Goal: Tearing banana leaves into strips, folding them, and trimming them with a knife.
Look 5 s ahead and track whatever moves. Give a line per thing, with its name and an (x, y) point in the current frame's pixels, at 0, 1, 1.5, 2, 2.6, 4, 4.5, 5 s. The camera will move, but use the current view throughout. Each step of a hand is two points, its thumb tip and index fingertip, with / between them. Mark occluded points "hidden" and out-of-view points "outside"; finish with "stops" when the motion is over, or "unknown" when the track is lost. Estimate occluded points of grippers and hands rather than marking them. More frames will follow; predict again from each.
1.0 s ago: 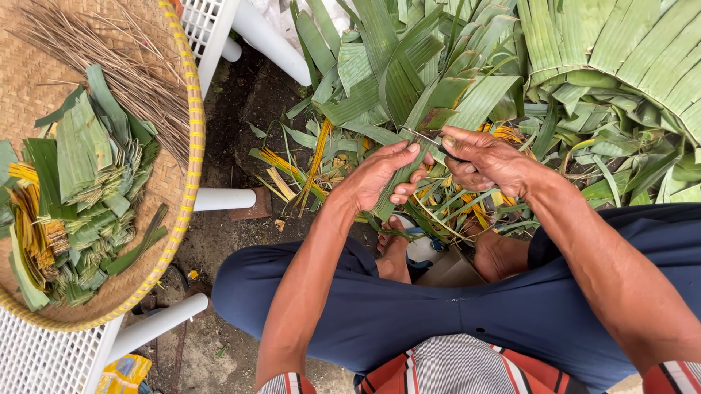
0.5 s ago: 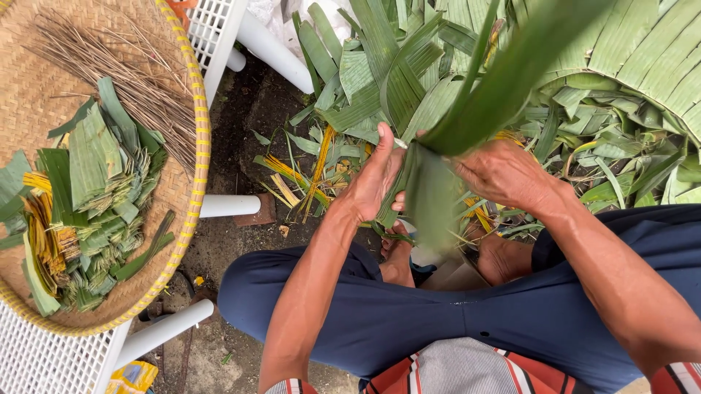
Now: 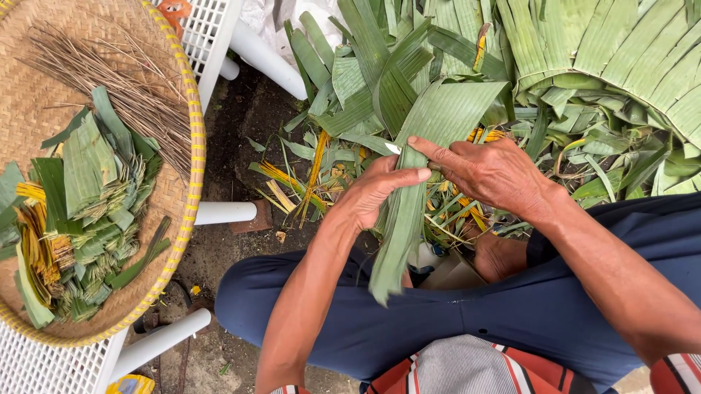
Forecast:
small knife: (403, 152) (438, 178) (475, 216) (477, 218) (478, 224) (557, 145) (463, 180) hidden
bundle of long banana leaf strips: (407, 202) (429, 235) (415, 264) (416, 267) (427, 273) (417, 240) (458, 234) (513, 214)
bunch of short banana leaf pieces: hidden hidden hidden hidden hidden hidden (419, 192) (381, 202)
left hand: (425, 176)/(428, 166) (471, 209)/(436, 196) (454, 247)/(453, 239) (454, 253)/(450, 245) (461, 257)/(451, 248) (434, 213)/(430, 207) (452, 180)/(438, 183) (362, 182)/(403, 163)
right hand: (442, 162)/(411, 133) (482, 189)/(475, 195) (498, 223)/(490, 228) (506, 222)/(489, 219) (499, 226)/(489, 224) (565, 169)/(561, 170) (438, 201)/(452, 208) (516, 191)/(522, 191)

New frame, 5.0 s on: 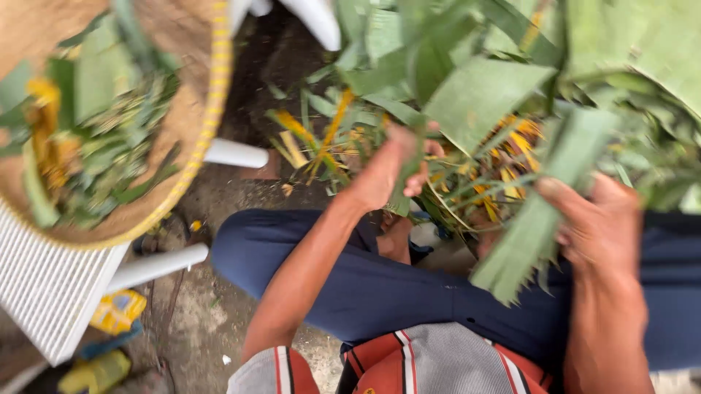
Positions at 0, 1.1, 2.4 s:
bundle of long banana leaf strips: (542, 210) (548, 214) (459, 161)
bunch of short banana leaf pieces: (407, 170) (1, 109) hidden
left hand: (394, 144)/(439, 135) (23, 135)/(17, 129) (475, 148)/(488, 139)
right hand: (553, 187)/(559, 188) (560, 175)/(553, 176) (504, 173)/(511, 134)

